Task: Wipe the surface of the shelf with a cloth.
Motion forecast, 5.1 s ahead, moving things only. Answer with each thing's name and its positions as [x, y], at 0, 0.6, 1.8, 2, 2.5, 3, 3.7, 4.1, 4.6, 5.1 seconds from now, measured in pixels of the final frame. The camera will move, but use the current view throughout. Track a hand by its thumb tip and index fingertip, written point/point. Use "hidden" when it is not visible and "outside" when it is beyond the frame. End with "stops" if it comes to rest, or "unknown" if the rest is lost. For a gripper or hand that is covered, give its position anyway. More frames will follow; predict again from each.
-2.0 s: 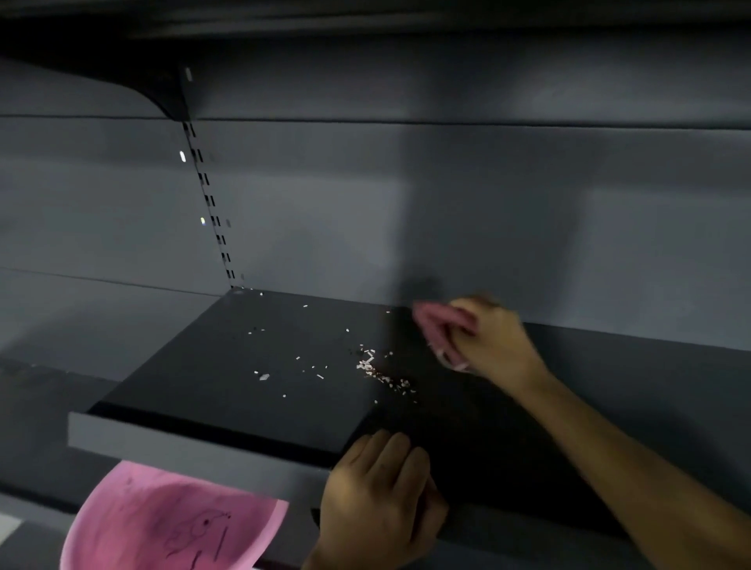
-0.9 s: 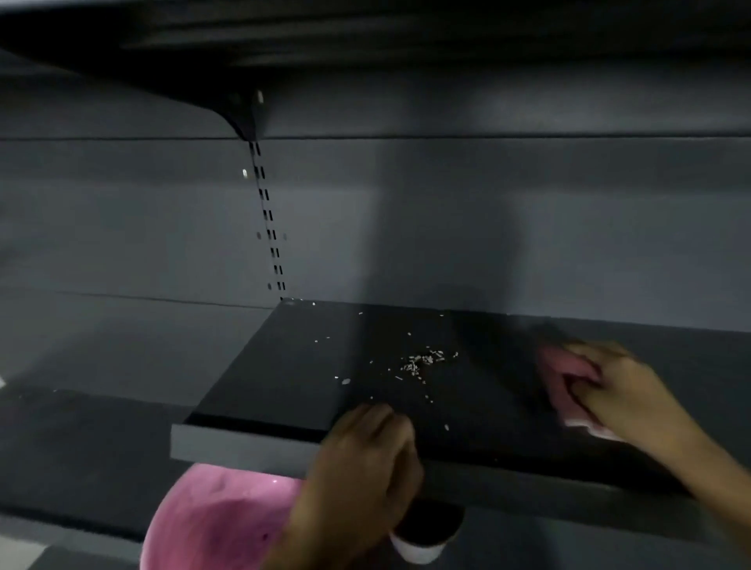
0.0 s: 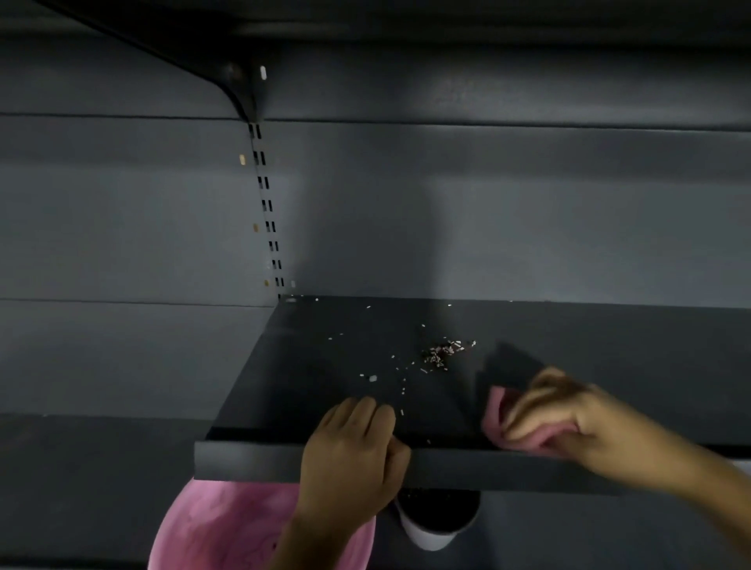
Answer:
pink cloth: [516, 423] [472, 341] [479, 309] [473, 300] [408, 308] [331, 277] [382, 299] [345, 307] [450, 288] [406, 338]
pile of grain debris: [441, 354] [427, 363] stops
right hand: [547, 430]/[507, 437] [470, 358]/[456, 340] [493, 314]/[486, 313] [468, 287]/[461, 289] [414, 302]/[407, 304] [325, 266]/[322, 278] [377, 286]/[363, 296] [344, 307]/[341, 315] [443, 276]/[424, 278] [399, 328]/[374, 331]

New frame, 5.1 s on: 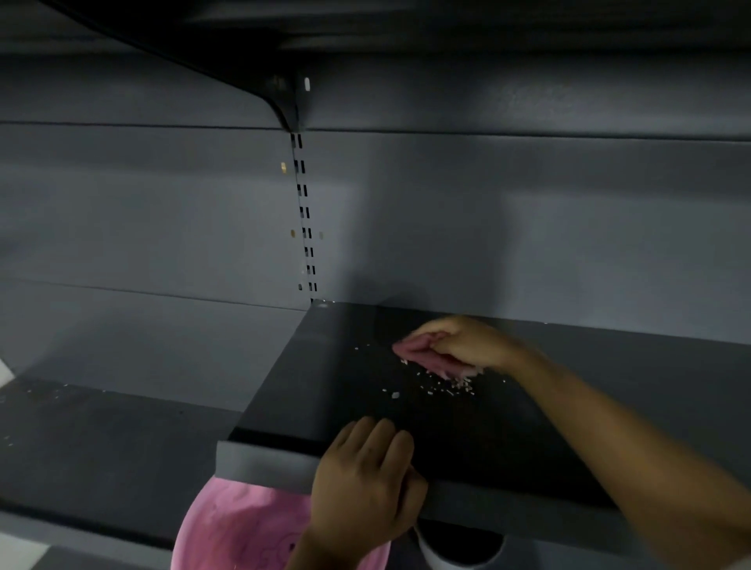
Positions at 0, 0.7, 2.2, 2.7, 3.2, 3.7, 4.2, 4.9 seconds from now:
pink cloth: [434, 355] [460, 387] [429, 366] [401, 333] [415, 347] [368, 432] [371, 411] [381, 379]
pile of grain debris: [449, 383] [441, 393] [387, 379] [301, 375] [301, 375] [319, 385] [329, 382] [348, 384]
left hand: [409, 459]/[398, 464] [406, 454]/[397, 462] [417, 466]/[402, 467] [339, 436]/[327, 449] [327, 437]/[317, 449] [331, 438]/[322, 452] [327, 440]/[320, 453] [301, 434]/[296, 446]
right hand: [428, 344]/[402, 345] [467, 372]/[437, 370] [439, 371]/[417, 348] [403, 333]/[389, 321] [432, 342]/[388, 339] [402, 434]/[351, 450] [393, 420]/[355, 419] [390, 377]/[372, 345]

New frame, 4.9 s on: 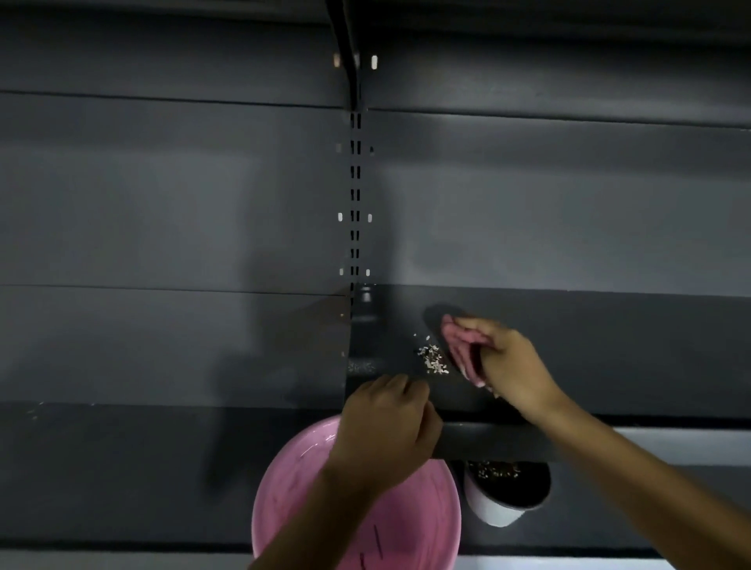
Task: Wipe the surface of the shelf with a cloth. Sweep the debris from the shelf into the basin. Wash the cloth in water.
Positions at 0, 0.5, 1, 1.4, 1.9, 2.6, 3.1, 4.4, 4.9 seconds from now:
pink cloth: [466, 349] [436, 346] [410, 352] [351, 359] [330, 352] [322, 349] [520, 359] [302, 378] [299, 372]
pink plastic basin: [357, 508] [360, 510] [320, 455] [318, 434] [327, 436] [331, 433] [328, 434] [314, 483] [320, 484]
pile of grain debris: [432, 357] [423, 362] [392, 370] [322, 388] [251, 493] stops
left hand: [427, 403]/[416, 416] [293, 543]/[254, 500] [251, 455]/[243, 434] [232, 443]/[209, 404] [242, 439]/[233, 403] [246, 435]/[234, 396] [246, 441]/[249, 416] [266, 508]/[216, 480] [311, 418]/[276, 370]
right hand: [474, 346]/[451, 319] [446, 344]/[416, 322] [420, 344]/[391, 324] [344, 356]/[335, 342] [340, 354]/[314, 328] [313, 357]/[308, 346] [528, 360]/[487, 347] [313, 363]/[308, 357] [301, 360]/[309, 347]

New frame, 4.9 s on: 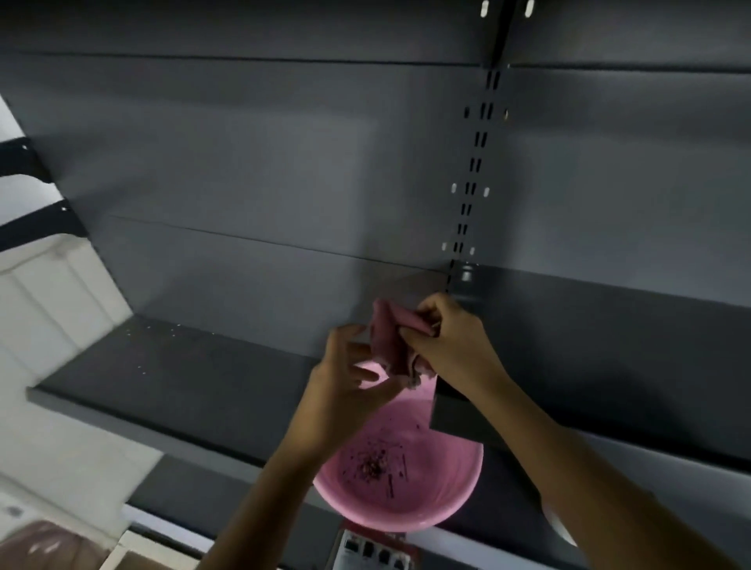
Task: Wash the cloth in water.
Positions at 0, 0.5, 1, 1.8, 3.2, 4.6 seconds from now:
pink cloth: [397, 338] [367, 340] [349, 376] [376, 350] [335, 344] [331, 397]
left hand: [409, 385]/[377, 332] [349, 332]/[359, 320] [355, 347]/[358, 342] [390, 395]/[379, 353] [330, 351]/[332, 363] [329, 401]/[336, 371]
right hand: [400, 327]/[409, 316] [341, 367]/[359, 345] [366, 348]/[360, 363] [397, 323]/[382, 333] [331, 358]/[320, 365] [342, 406]/[349, 369]

